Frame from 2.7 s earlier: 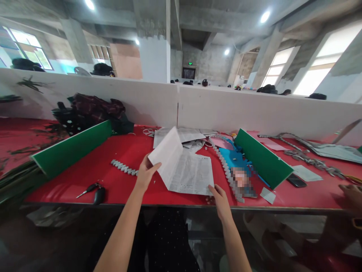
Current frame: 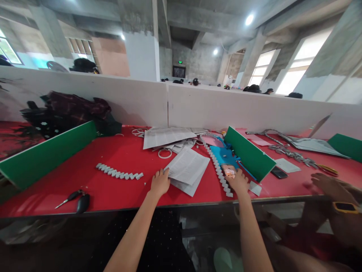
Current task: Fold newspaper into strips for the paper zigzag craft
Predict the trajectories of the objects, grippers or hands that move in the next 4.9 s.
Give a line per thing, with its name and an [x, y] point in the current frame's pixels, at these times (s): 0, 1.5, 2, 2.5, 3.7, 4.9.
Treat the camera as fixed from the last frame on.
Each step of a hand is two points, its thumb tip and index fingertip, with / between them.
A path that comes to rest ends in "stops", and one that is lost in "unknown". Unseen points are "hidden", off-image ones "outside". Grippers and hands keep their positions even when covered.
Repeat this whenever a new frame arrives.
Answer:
newspaper sheet: [187, 170] [185, 161] [179, 202] [177, 208] [181, 209] [174, 222]
left hand: [168, 177]/[169, 169] [178, 159]/[176, 143] [192, 159]/[191, 163] [185, 153]/[186, 160] [151, 180]/[161, 167] [167, 186]/[172, 175]
right hand: [227, 176]/[238, 170] [198, 154]/[187, 154] [198, 161]/[193, 165] [188, 157]/[188, 157] [235, 163]/[236, 165] [206, 176]/[208, 179]

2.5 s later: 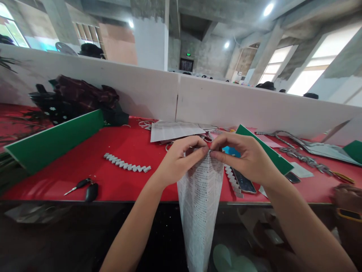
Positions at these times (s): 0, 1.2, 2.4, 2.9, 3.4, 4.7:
newspaper sheet: [200, 208] [207, 211] [181, 217] stops
left hand: [208, 147]/[208, 156] [186, 177]/[195, 162] [175, 180]/[180, 169] stops
right hand: [213, 153]/[211, 153] [262, 163]/[260, 166] [215, 174]/[216, 177] [216, 175]/[221, 179] stops

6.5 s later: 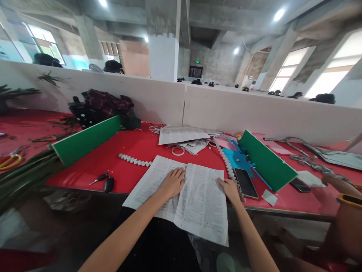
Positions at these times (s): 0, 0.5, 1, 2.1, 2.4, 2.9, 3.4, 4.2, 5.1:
newspaper sheet: [182, 198] [181, 198] [181, 198] [182, 190] [182, 191] [182, 192] [184, 192] [198, 193] [202, 182]
newspaper half sheet: hidden hidden hidden hidden hidden hidden hidden [156, 176] [161, 170]
left hand: [183, 179]/[185, 171] [183, 179]/[185, 171] [183, 180]/[185, 171] [182, 174]/[183, 166] [182, 174]/[183, 166] [182, 174]/[183, 166] [182, 174]/[183, 166] [183, 169]/[182, 161] [182, 174]/[181, 167]
right hand: [218, 178]/[221, 187] [218, 179]/[221, 187] [219, 181]/[224, 190] [218, 182]/[222, 189] [218, 183]/[221, 190] [219, 184]/[221, 191] [220, 184]/[222, 191] [217, 186]/[221, 196] [216, 186]/[217, 192]

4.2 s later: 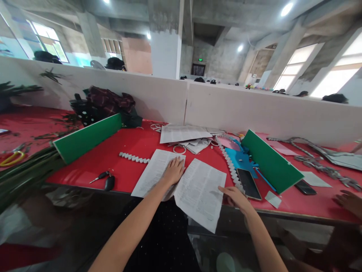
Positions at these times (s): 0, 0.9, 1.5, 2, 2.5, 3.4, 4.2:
newspaper sheet: [199, 193] [204, 182] [205, 183] [208, 185] [209, 184] [208, 176] [192, 178]
newspaper half sheet: [157, 175] [162, 169] [162, 169] [163, 170] [164, 170] hidden [166, 186]
right hand: [219, 187]/[223, 196] [218, 186]/[219, 193] [221, 188]/[224, 196] [223, 190]/[226, 198] [223, 191]/[225, 198] [223, 185]/[220, 187] [236, 176]/[241, 171]

